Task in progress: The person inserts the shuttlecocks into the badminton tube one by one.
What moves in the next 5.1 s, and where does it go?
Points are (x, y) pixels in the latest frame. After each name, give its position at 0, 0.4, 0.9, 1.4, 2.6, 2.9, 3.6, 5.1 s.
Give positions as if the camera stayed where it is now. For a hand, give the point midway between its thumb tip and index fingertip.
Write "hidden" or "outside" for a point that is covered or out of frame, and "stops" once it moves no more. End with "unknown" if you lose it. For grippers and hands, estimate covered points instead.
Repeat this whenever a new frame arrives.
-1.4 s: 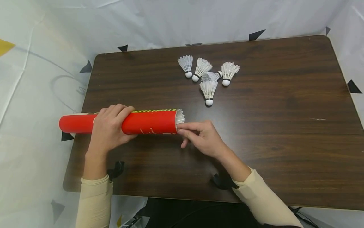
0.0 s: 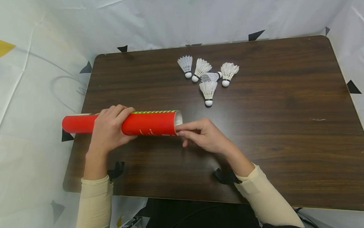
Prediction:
white shuttlecock: (228, 73) (228, 73) (228, 73) (228, 73) (228, 79) (232, 78) (221, 92) (181, 119)
right hand: (180, 133) (189, 127) (222, 91) (236, 72) (235, 84) (237, 84) (229, 99) (181, 133)

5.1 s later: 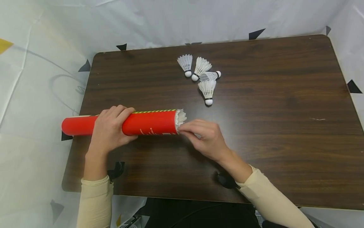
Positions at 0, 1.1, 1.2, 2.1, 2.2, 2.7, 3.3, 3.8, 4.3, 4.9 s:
white shuttlecock: (208, 91) (208, 91) (208, 91) (208, 91) (208, 91) (208, 91) (208, 91) (208, 91) (205, 98) (203, 100)
right hand: (180, 132) (179, 131) (179, 132) (179, 132) (180, 131) (195, 115) (216, 86) (213, 86) (212, 90) (213, 99)

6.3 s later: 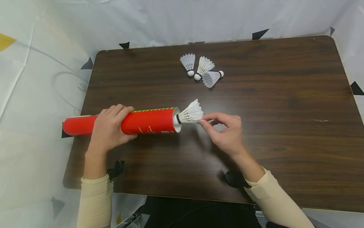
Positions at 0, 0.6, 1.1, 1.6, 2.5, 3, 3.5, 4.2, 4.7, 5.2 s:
white shuttlecock: (189, 114) (181, 118) (179, 118) (179, 118) (179, 118) (177, 120) stops
right hand: (201, 120) (185, 128) (179, 129) (179, 128) (178, 131) (182, 129) (203, 104) (209, 87) (214, 87) (218, 86)

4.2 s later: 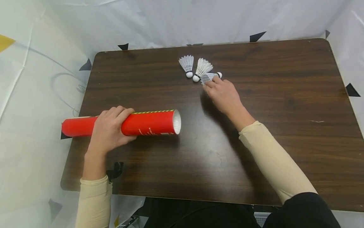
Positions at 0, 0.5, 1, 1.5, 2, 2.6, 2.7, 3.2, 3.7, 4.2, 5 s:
white shuttlecock: (209, 78) (210, 77) (212, 78) (216, 76) (226, 77) (219, 85) (216, 87) (203, 101) (187, 113) (181, 119) (179, 117)
right hand: (208, 88) (212, 89) (216, 87) (221, 84) (228, 83) (224, 89) (222, 92) (214, 108) (196, 120) (184, 126) (177, 126)

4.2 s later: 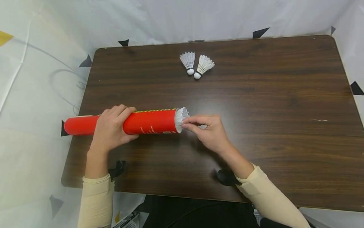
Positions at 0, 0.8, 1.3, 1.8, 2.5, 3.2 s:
right hand: (184, 125) (178, 125) (178, 125) (177, 126) (177, 126) (195, 105)

